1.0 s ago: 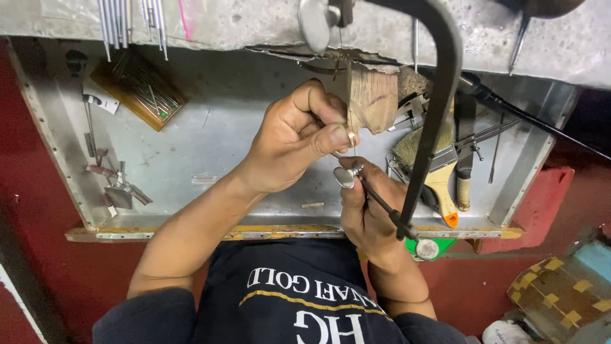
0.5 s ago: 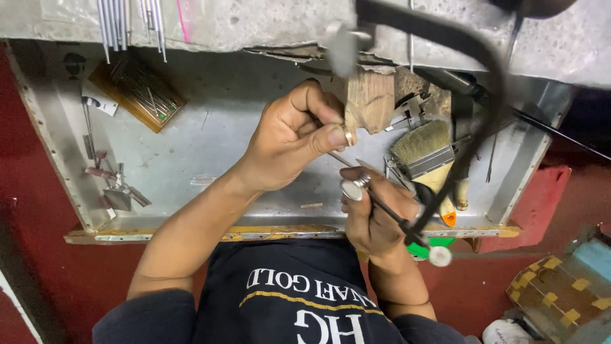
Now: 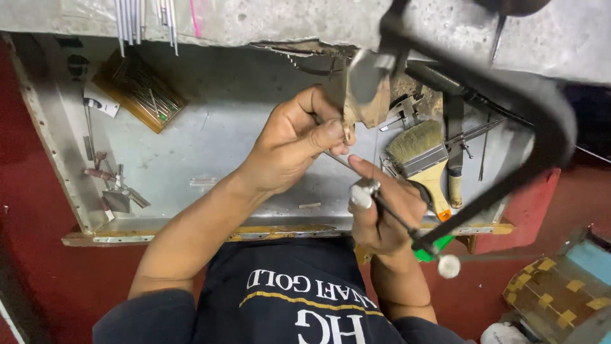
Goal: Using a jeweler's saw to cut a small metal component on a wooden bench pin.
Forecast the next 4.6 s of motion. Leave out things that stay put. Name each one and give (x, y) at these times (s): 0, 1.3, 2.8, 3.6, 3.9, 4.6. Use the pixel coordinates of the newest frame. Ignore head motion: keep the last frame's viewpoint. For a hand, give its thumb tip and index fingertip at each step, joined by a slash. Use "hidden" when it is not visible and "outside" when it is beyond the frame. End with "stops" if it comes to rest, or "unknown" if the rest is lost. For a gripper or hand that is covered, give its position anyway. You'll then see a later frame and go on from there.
jeweler's saw with dark frame: (530, 170) (557, 211) (424, 114) (422, 100) stops
small gold ring: (347, 135) (345, 166) (343, 137) stops
left hand: (339, 126)/(340, 128) (337, 163)/(342, 148) (340, 129)/(339, 127) (341, 129)/(340, 126) (342, 129)/(343, 126) (338, 131)/(336, 126)
right hand: (360, 191)/(353, 159) (355, 173)/(358, 172) (351, 176)/(338, 160) (354, 172)/(339, 153) (350, 173)/(338, 153) (349, 177)/(339, 154)

